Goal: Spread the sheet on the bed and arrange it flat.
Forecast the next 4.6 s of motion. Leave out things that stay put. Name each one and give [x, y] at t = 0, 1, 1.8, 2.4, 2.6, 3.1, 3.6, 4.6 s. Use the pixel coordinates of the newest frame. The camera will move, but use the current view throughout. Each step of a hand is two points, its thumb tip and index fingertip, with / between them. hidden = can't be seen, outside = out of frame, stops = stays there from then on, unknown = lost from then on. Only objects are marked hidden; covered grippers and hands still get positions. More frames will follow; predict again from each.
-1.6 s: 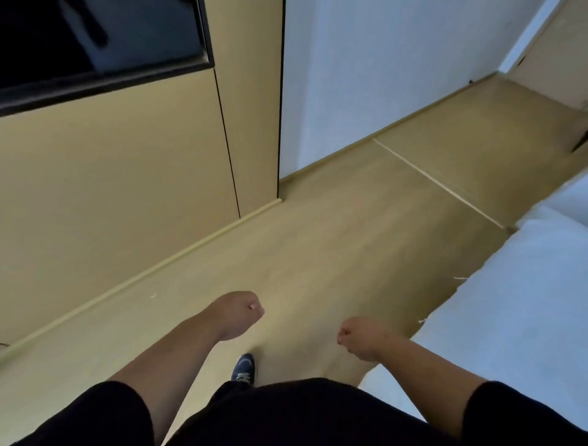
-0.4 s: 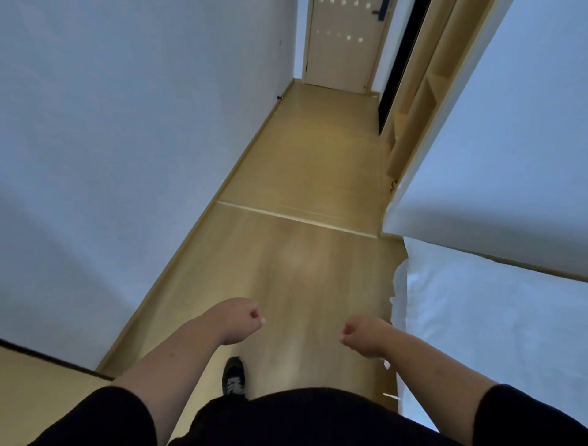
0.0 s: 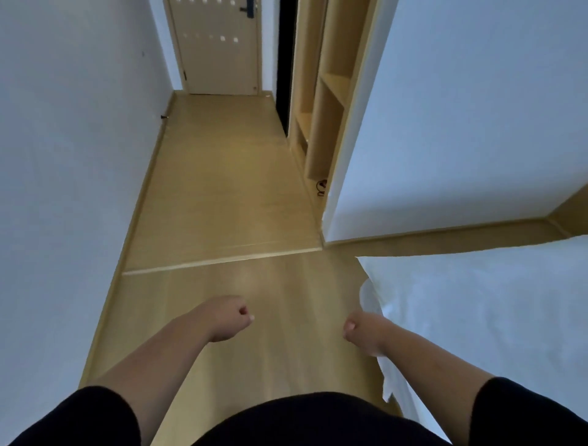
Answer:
white bed sheet: [501, 308] [501, 308] [501, 308] [501, 308] [501, 308] [501, 308] [501, 308] outside
left hand: [253, 315]/[244, 320] [360, 156]/[356, 160] [481, 162]/[475, 165] [548, 158]/[544, 161] [575, 153]/[571, 156] outside outside outside
right hand: [346, 333]/[346, 333] [396, 177]/[397, 185] [500, 187]/[498, 193] [580, 182]/[578, 189] outside outside outside outside

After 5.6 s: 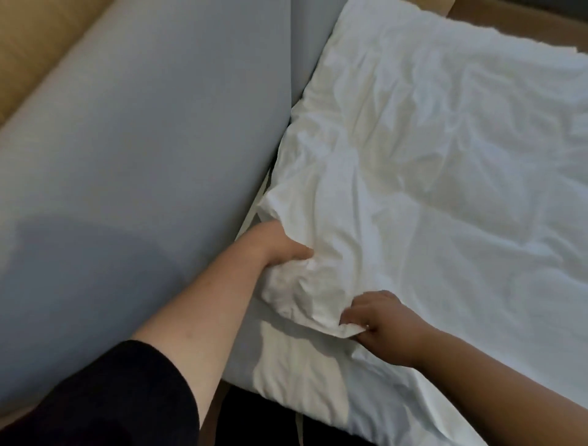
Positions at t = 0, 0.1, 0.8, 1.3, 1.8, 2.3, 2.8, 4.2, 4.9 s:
white bed sheet: [441, 184] [452, 182] [403, 272] [380, 311] [332, 346] [373, 300] [396, 317] [494, 427] [522, 435]
left hand: [310, 249]/[290, 232] [283, 251]/[279, 245] [155, 394]/[140, 398] [201, 379]/[215, 369] outside/[39, 414] [134, 423]/[125, 423] outside/[297, 441] outside outside
right hand: [349, 327]/[342, 327] [353, 326]/[342, 324] outside outside outside outside/[259, 445] outside outside outside

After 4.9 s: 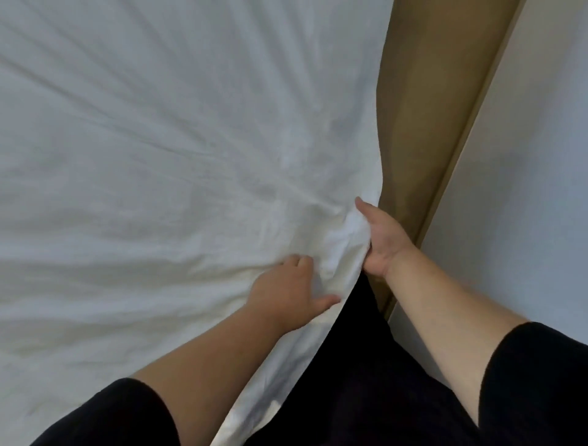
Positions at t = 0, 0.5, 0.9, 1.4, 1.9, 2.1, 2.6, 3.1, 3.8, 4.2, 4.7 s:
white bed sheet: [184, 175] [204, 73] [219, 13] outside outside outside outside outside [261, 45] [242, 63] [133, 148]
left hand: [336, 292]/[308, 268] [370, 257]/[341, 274] [394, 207]/[365, 205] [442, 107]/[431, 107] [442, 73]/[433, 94] [405, 53]/[394, 70] [367, 27]/[361, 36] [427, 10]/[408, 27] [330, 124]/[303, 130] [325, 107]/[312, 131] [284, 242]/[294, 245]
right hand: [348, 203]/[334, 208] [374, 104]/[364, 113] [437, 64]/[418, 87] outside/[425, 11] outside [452, 15]/[451, 36] outside [436, 3]/[426, 32] [367, 100]/[356, 97] [383, 93]/[391, 105] [272, 88]/[233, 91]

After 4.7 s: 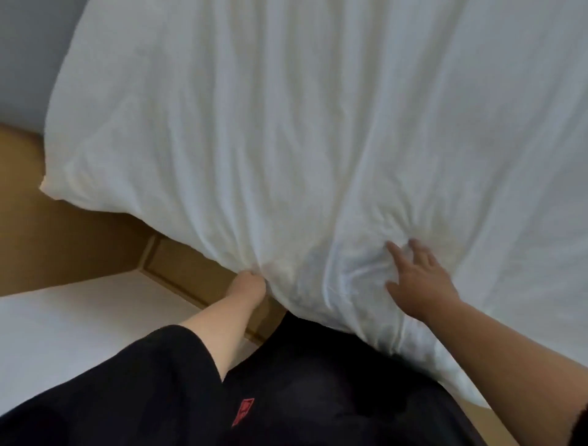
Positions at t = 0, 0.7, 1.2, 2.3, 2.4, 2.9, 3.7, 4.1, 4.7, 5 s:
white bed sheet: [349, 152] [322, 195] [255, 180] [185, 166] [176, 159] [179, 138] [175, 85] [169, 78] [187, 89] [210, 81]
left hand: [259, 273]/[260, 277] [258, 265]/[258, 263] [216, 239]/[228, 231] [143, 217]/[167, 211] [126, 201]/[154, 194] [90, 233]/[103, 245] [96, 156]/[90, 152] [89, 181]/[78, 190] [104, 146]/[101, 155] [91, 158]/[81, 160]
right hand: [387, 280]/[392, 241] [369, 278]/[381, 232] [253, 262]/[249, 222] [186, 202]/[174, 176] [188, 201]/[177, 174] [168, 183]/[159, 154] [191, 174]/[195, 151] [95, 113]/[100, 85] [99, 132]/[98, 118] [101, 121]/[100, 103]

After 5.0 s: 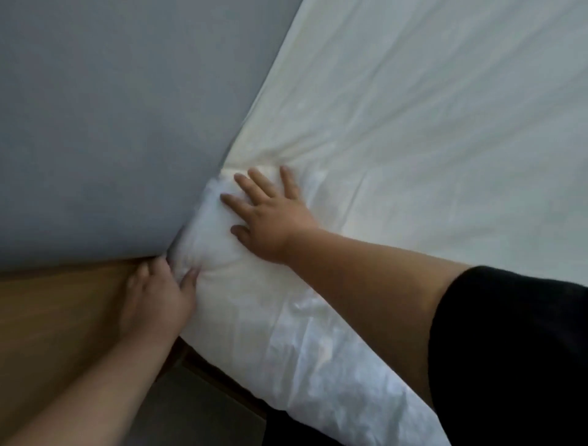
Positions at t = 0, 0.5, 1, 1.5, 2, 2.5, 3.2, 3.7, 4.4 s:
white bed sheet: [413, 175] [478, 214] [506, 282] outside outside outside outside outside outside
left hand: [193, 269]/[168, 264] [377, 307]/[351, 241] [484, 418]/[462, 327] outside outside outside outside outside outside
right hand: [232, 225]/[224, 191] outside outside outside outside outside outside outside outside

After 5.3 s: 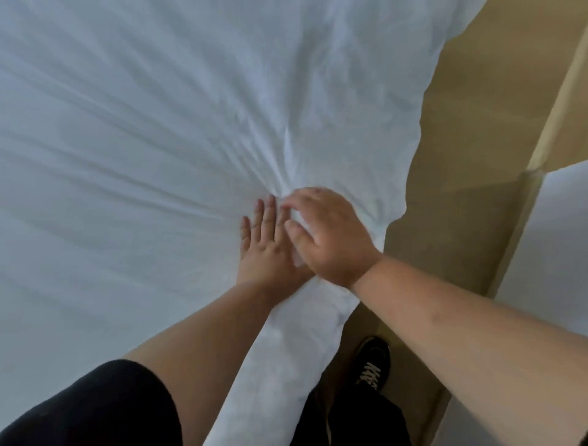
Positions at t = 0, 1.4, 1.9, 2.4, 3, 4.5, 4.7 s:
white bed sheet: [198, 166] [166, 136] [233, 97] [285, 72] [314, 21] [213, 38] [181, 32]
left hand: [321, 249]/[281, 198] [322, 246]/[315, 229] [350, 162]/[330, 137] [361, 131]/[337, 111] [362, 18]/outside [349, 10]/[298, 19] outside/[330, 12]
right hand: [293, 216]/[287, 199] [221, 236]/[209, 232] [464, 104]/[455, 123] [471, 107]/[454, 121] outside outside outside/[222, 5]

